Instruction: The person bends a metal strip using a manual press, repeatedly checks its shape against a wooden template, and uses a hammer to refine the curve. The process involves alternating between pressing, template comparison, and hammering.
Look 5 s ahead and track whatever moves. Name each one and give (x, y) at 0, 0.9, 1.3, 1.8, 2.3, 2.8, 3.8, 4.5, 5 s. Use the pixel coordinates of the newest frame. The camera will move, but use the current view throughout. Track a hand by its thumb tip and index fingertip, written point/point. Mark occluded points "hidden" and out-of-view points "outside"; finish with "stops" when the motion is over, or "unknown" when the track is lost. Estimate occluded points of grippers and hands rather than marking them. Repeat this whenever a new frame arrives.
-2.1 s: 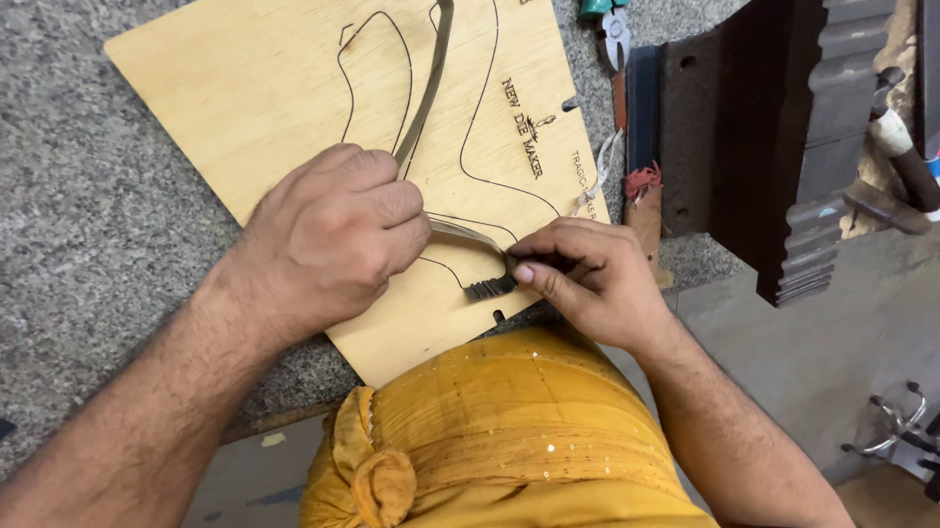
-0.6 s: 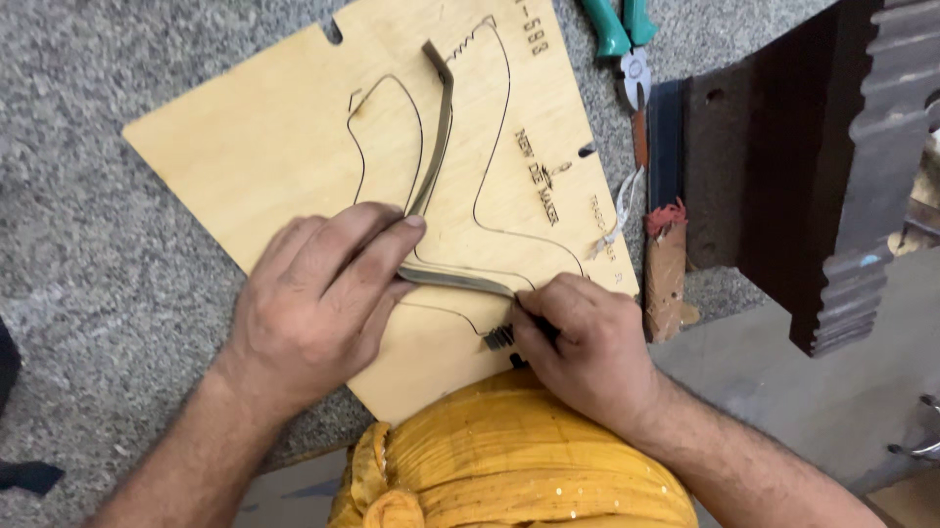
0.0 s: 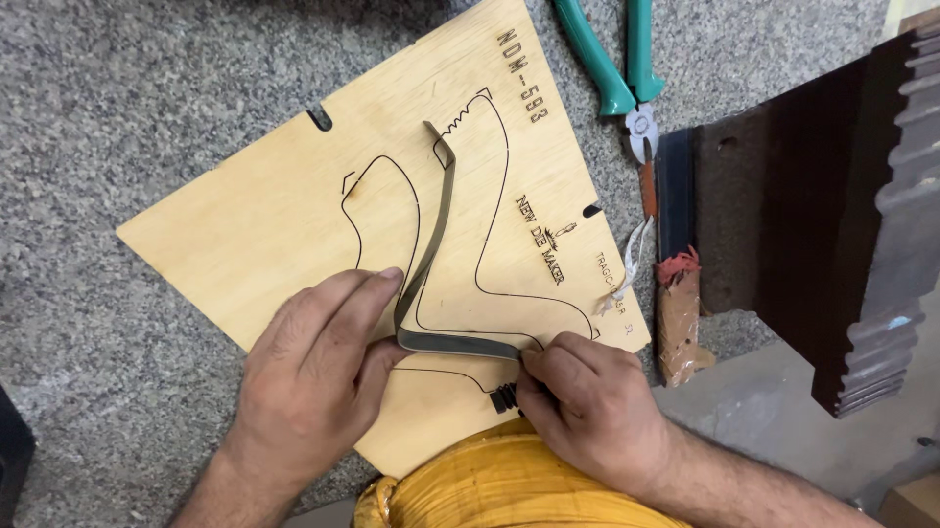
bent metal strip: (401, 330) (408, 331) (418, 348) outside outside outside outside outside outside
left hand: (397, 347)/(390, 273) (408, 351)/(395, 274) (417, 370)/(411, 302) outside outside outside outside outside outside
right hand: (523, 377)/(530, 362) (526, 383)/(537, 375) (542, 405)/(552, 394) outside outside outside outside outside outside

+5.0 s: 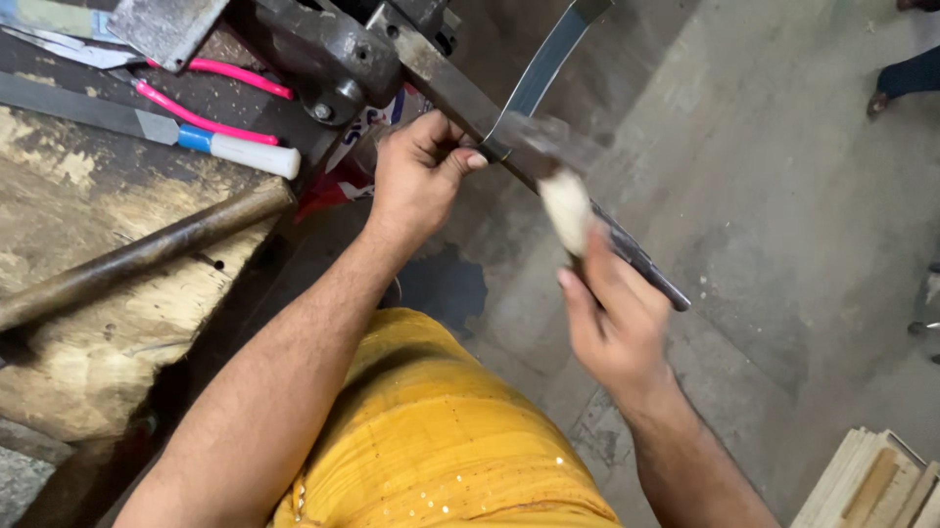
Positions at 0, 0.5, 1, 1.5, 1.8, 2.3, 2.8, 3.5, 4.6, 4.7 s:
bent metal strip: (508, 123) (504, 136) (503, 131) (339, 197) outside outside outside outside outside outside
small hammer with white-taped handle: (568, 213) (609, 233) (591, 201) (568, 169) (316, 133) outside stops
left hand: (480, 151)/(466, 146) (477, 153)/(463, 150) (481, 151)/(465, 146) (318, 254)/(304, 237) outside outside outside outside outside outside
right hand: (567, 262)/(593, 200) (582, 267)/(617, 209) (573, 264)/(600, 205) (489, 313)/(516, 221) (264, 313)/(183, 241) unknown

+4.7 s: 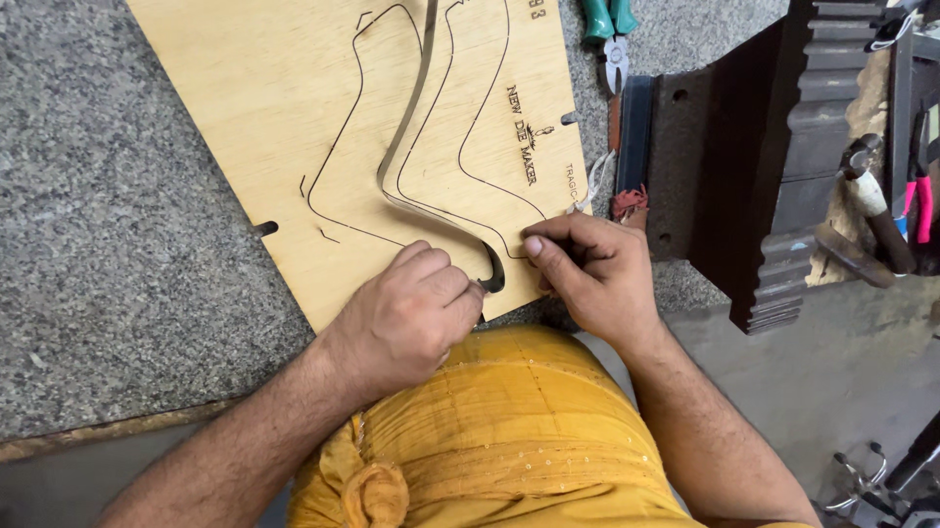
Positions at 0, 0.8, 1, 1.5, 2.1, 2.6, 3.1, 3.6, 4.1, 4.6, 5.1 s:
bent metal strip: (383, 179) (391, 194) (391, 195) (404, 174) (408, 166) (444, 310) (628, 380) (652, 286) (656, 273) (669, 269) (675, 258)
cross-peen hammer with wooden handle: (852, 255) (852, 255) (852, 255) (852, 255) (852, 255) (852, 255) (852, 255) (738, 267) (715, 270) (763, 253) (800, 255)
left hand: (467, 311)/(474, 299) (415, 260)/(402, 232) (393, 236)/(376, 187) (441, 235)/(443, 230) (448, 241)/(440, 247) (507, 371)/(488, 345) (696, 369)/(683, 379) (713, 284)/(682, 266) (714, 263)/(692, 254) (728, 260)/(703, 256) (730, 252)/(698, 273)
right hand: (531, 244)/(528, 238) (484, 258)/(500, 261) (484, 258)/(498, 260) (495, 264)/(501, 247) (494, 284)/(504, 260) (584, 321)/(593, 323) (775, 394)/(817, 396) (755, 294)/(779, 274) (733, 286)/(749, 265) (802, 289)/(838, 248) (826, 285)/(851, 257)

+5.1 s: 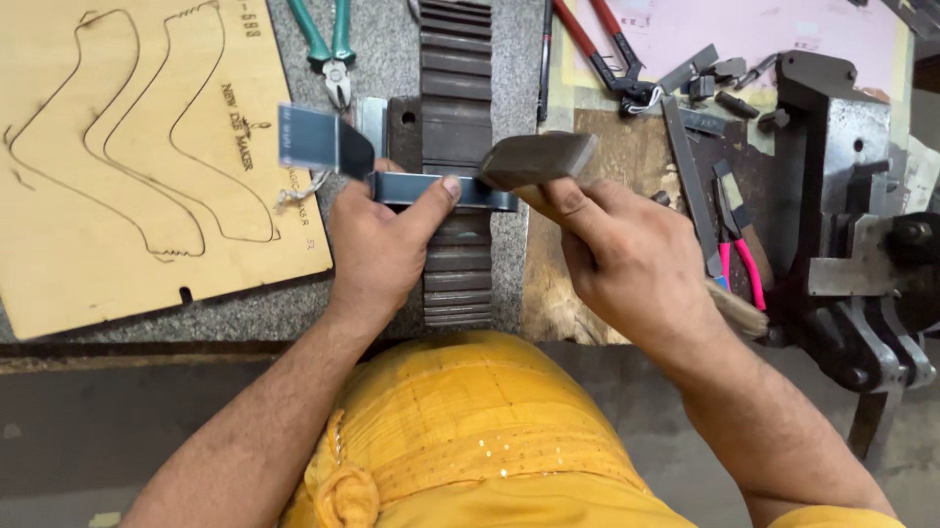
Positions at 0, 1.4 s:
bent metal strip: (376, 183) (136, 191)
cross-peen hammer with wooden handle: (595, 220) (575, 323)
left hand: (449, 185)/(425, 211) (161, 231)/(160, 255)
right hand: (571, 229)/(541, 172) (602, 370)/(616, 350)

